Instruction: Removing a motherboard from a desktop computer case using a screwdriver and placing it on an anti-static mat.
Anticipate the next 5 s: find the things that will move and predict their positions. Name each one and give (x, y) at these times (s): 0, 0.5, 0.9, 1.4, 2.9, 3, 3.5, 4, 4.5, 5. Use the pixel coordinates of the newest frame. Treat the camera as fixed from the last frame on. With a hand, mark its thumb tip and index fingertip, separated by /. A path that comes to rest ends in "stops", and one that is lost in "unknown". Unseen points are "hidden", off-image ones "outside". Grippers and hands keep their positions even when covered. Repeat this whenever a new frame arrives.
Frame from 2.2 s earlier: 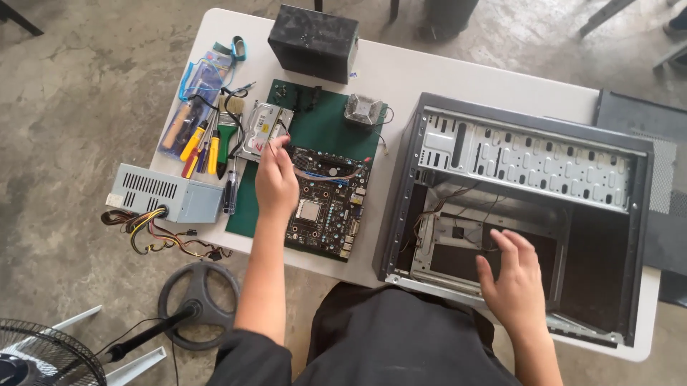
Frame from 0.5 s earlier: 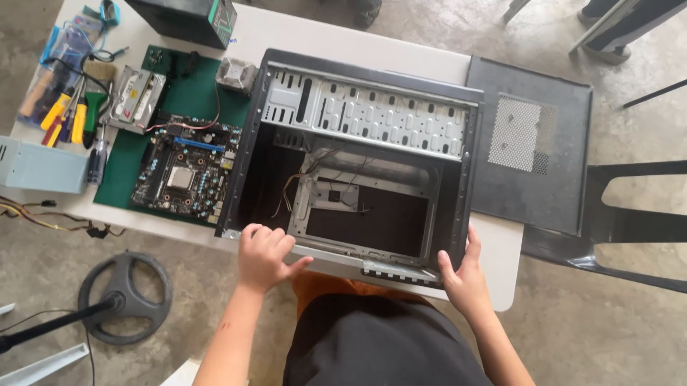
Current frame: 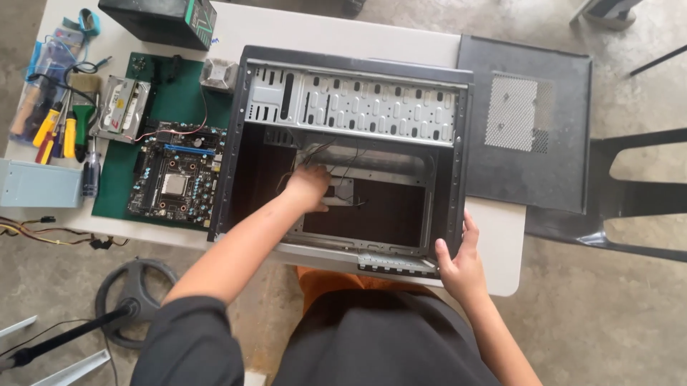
black desktop computer case: (346, 166) (357, 171) (379, 173) (385, 175) (380, 165) stops
silver drive bracket: (338, 192) (332, 205) (225, 192) (110, 178) (123, 174) stops
long screwdriver with clear dark handle: (91, 169) (91, 169) (91, 169) (91, 169) outside (65, 182) (331, 233) (341, 252) (339, 239) (347, 239)
black SATA cable: (64, 84) (64, 84) (64, 84) (64, 84) (64, 84) (64, 84) (64, 84) (61, 71) outside outside
left hand: (325, 207)/(328, 178) (328, 222)/(327, 180) (210, 217)/(192, 147) (122, 186)/(92, 184) outside (70, 206)/(49, 187) (167, 164)/(161, 145) (92, 92)/(80, 81) outside outside/(13, 30)
right hand: (441, 242)/(467, 210) (441, 242)/(466, 216) (453, 247)/(474, 221) (456, 246)/(472, 228) (409, 235)/(433, 213) (345, 235)/(360, 212) (330, 228)/(300, 217) (338, 256)/(327, 230) (347, 249)/(333, 220) (346, 251)/(343, 222)

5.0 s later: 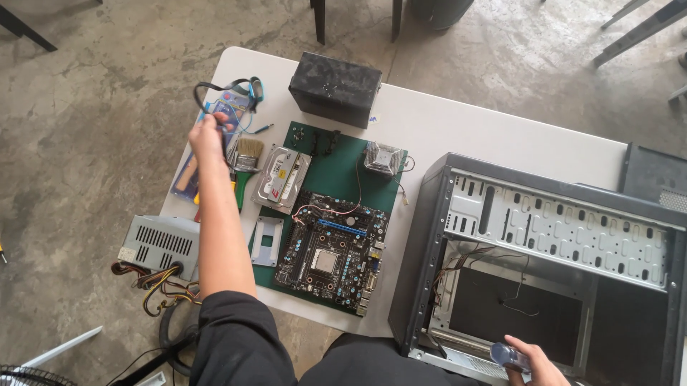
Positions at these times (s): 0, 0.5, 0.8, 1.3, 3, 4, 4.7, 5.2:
long screwdriver with clear dark handle: (512, 357) (493, 367) (481, 344) (508, 336) hidden (487, 327) (481, 311) (447, 301)
black SATA cable: (218, 99) (497, 340) (471, 329) (470, 314) (473, 322) (453, 315) (430, 310) (394, 294)
bunch of yellow and red screwdrivers: (215, 194) (215, 194) (215, 194) (202, 199) (216, 141) stops
green-handled paintbrush: (245, 169) (245, 169) (245, 169) (241, 164) (247, 128) stops
blue blister pack with wooden-handled tool: (220, 123) (220, 123) (220, 123) (210, 136) (227, 97) stops
left hand: (211, 116)/(224, 116) (461, 333)/(473, 319) (344, 219)/(355, 207) (244, 183)/(205, 153) (250, 151)/(236, 146) (298, 178)/(264, 150) (423, 322)/(425, 291) (389, 302)/(389, 296)
right hand: (509, 369)/(507, 336) (464, 356)/(477, 317) (451, 320)/(457, 314) (475, 311)/(477, 311) (467, 321)/(468, 320) (459, 307)/(463, 303) (442, 291)/(455, 283) (412, 290)/(417, 283)

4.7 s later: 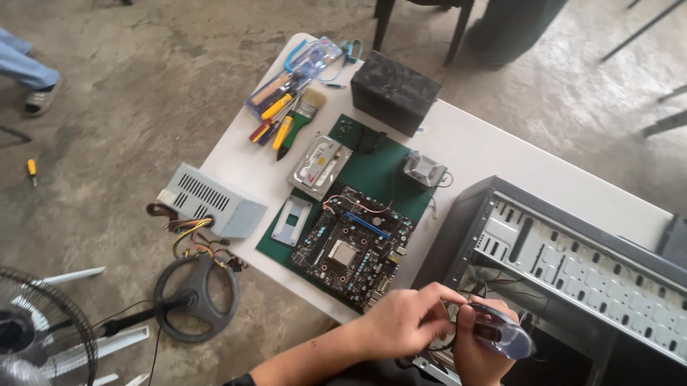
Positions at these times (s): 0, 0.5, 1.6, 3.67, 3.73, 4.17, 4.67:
black desktop computer case: (569, 295) (569, 295) (569, 295) outside (633, 376) (636, 312) (650, 312)
long screwdriver with clear dark handle: (502, 337) (470, 319) (402, 309) outside outside outside outside
black SATA cable: (478, 311) (449, 286) (226, 143) (311, 198) stops
left hand: (451, 328)/(459, 300) (420, 302)/(419, 298) (246, 147)/(239, 148) (637, 305)/(582, 302) (651, 285)/(594, 282) (663, 228)/(608, 224) outside/(607, 223)
right hand: (468, 307)/(482, 303) (439, 299)/(445, 293) (394, 300)/(390, 295) outside outside outside outside

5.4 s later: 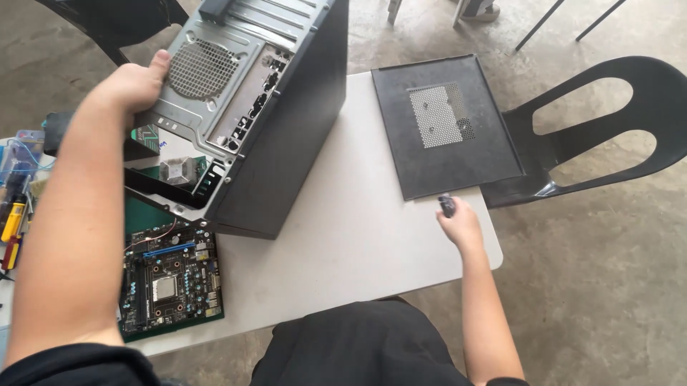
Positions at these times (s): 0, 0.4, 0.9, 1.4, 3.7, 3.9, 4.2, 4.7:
black desktop computer case: (247, 107) (252, 117) (276, 139) (265, 146) hidden (306, 169) (304, 112) (353, 109)
long screwdriver with clear dark handle: (447, 206) (422, 203) (502, 206) (492, 200) (528, 211) (549, 201) (585, 179) (653, 128)
black vented side panel: (444, 124) (444, 124) (454, 117) (464, 115) (502, 156) (509, 153) (509, 163) (509, 163)
left hand: (168, 48)/(155, 86) (180, 124)/(200, 149) (255, 183)/(253, 186) (246, 197)/(243, 200) unknown
right hand: (438, 211)/(445, 205) (418, 209)/(424, 202) (489, 189)/(499, 192) (492, 173)/(498, 179) (533, 193)/(536, 194) (541, 187)/(545, 184) (584, 156)/(602, 150) outside

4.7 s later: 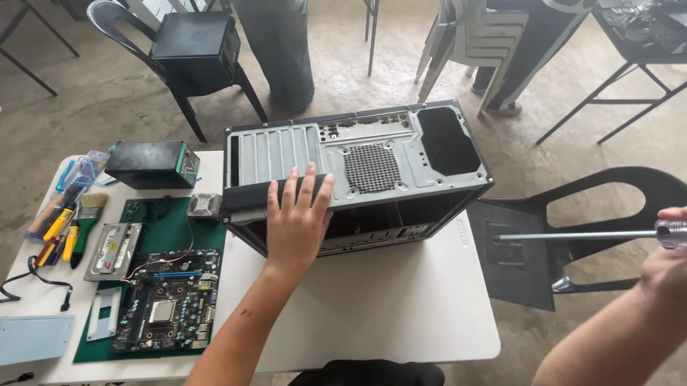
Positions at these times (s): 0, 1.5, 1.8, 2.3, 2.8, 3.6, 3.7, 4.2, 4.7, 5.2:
black desktop computer case: (356, 177) (373, 274) stops
long screwdriver with clear dark handle: (623, 234) (496, 101) (492, 129) (521, 134) (554, 136) (556, 131) (562, 132) (553, 129) (559, 119) (544, 118)
left hand: (331, 209)/(333, 180) (458, 201)/(462, 201) (459, 198)/(461, 199) (462, 200)/(457, 200) (467, 197)/(488, 183) (460, 208)/(458, 204) (460, 209)/(458, 204) (461, 208)/(458, 203) (463, 208)/(464, 203) (462, 207)/(465, 206)
right hand: outside/(664, 225) (497, 37)/(498, 30) (502, 54)/(496, 76) (550, 57)/(523, 105) (630, 68)/(571, 95) (618, 81)/(581, 35) (625, 75)/(594, 56) (571, 71)/(540, 83) (662, 31)/(579, 35) (631, 35)/(550, 32)

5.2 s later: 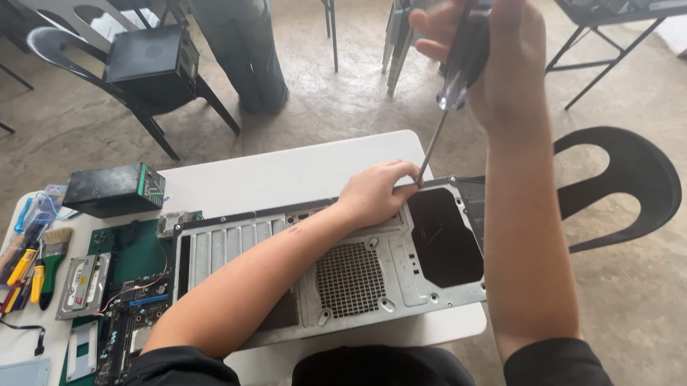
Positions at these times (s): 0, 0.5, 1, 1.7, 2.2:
long screwdriver with clear dark handle: (455, 86) (465, 90) (467, 90) (471, 90) (459, 94)
left hand: (414, 187)/(418, 186) (395, 187)/(414, 183) (403, 186)/(416, 184) (413, 186)/(414, 186) (411, 186)/(410, 183)
right hand: outside outside/(486, 19) (542, 4)/(475, 27) outside/(459, 31) outside/(445, 47)

